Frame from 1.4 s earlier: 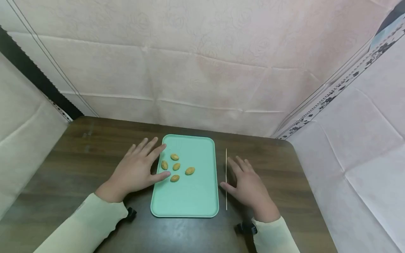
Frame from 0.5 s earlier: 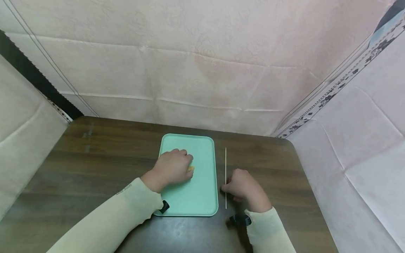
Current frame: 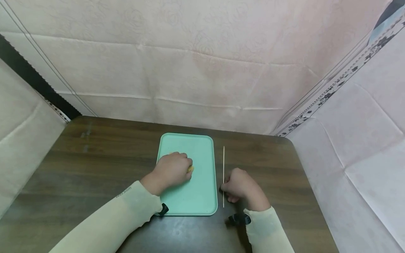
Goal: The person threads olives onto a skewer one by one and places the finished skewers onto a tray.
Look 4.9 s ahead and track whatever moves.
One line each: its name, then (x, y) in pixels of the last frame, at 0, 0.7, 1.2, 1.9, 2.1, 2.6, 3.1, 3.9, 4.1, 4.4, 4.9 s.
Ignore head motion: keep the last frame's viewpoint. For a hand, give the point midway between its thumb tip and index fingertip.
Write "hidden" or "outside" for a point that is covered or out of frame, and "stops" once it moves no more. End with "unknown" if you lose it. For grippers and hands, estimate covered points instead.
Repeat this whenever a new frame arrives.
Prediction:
thin wooden skewer: (223, 177) (225, 167) (214, 156) (193, 161) stops
yellow-green olive: (191, 169) (188, 163) (183, 152) (167, 144) (166, 143) (164, 141) (164, 142) (168, 145) (172, 147) (177, 149) (184, 156)
left hand: (183, 172) (189, 165) (183, 152) (163, 140) (162, 139) (162, 138) (162, 139) (167, 144) (171, 147) (174, 150) (182, 157)
right hand: (224, 190) (226, 182) (218, 168) (206, 172) (201, 173) stops

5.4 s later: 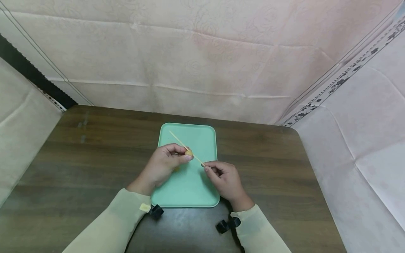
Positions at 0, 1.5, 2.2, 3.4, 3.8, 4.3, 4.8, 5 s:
thin wooden skewer: (195, 157) (194, 156) (194, 156) (195, 155) (197, 152) (202, 149) stops
yellow-green olive: (189, 153) (195, 160) (198, 163) (200, 165) (200, 161) (207, 158) stops
left hand: (188, 156) (195, 163) (199, 166) (201, 166) (201, 159) (184, 142) (178, 162) (177, 164)
right hand: (202, 167) (202, 167) (202, 168) (203, 168) (204, 166) (210, 162) stops

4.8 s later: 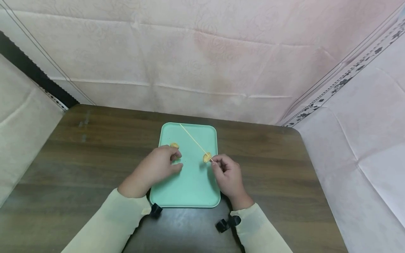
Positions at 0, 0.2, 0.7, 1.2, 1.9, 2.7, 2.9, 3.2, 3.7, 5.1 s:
thin wooden skewer: (202, 148) (202, 148) (201, 149) (200, 150) (195, 154) stops
yellow-green olive: (207, 157) (207, 158) (206, 159) (206, 159) (202, 162) stops
yellow-green olive: (176, 166) (177, 166) (177, 164) (174, 140) (165, 133) (164, 133) (164, 133) (164, 134) (164, 134) (166, 136)
left hand: (179, 161) (177, 164) (180, 166) (175, 140) (165, 133) (164, 133) (163, 134) (163, 134) (163, 135) (167, 139)

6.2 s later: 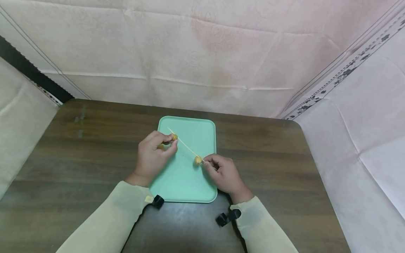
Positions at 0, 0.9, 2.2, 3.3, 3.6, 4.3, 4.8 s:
yellow-green olive: (175, 137) (176, 138) (189, 146) (194, 152) (195, 154) stops
left hand: (174, 142) (175, 143) (187, 150) (193, 156) (194, 158) stops

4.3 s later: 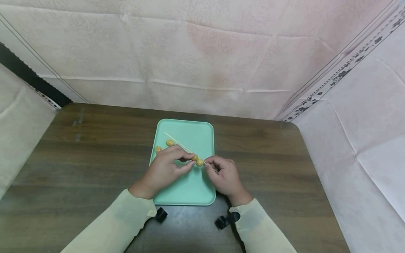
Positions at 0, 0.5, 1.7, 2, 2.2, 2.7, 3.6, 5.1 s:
yellow-green olive: hidden hidden (173, 153) (173, 150) (172, 142) (161, 132) (158, 130) (162, 133)
left hand: (193, 162) (194, 161) (173, 153) (174, 151) (173, 143) (161, 131) (158, 130) (161, 136)

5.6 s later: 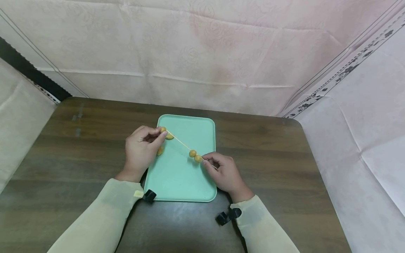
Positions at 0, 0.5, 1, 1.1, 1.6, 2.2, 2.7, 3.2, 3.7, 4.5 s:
yellow-green olive: (163, 130) (163, 130) (164, 131) (165, 131) (178, 139) (183, 142) (186, 145) (187, 146) stops
left hand: (163, 132) (163, 133) (164, 135) (167, 137) (178, 144) (183, 147) (186, 149) (186, 149) (179, 139) (159, 153)

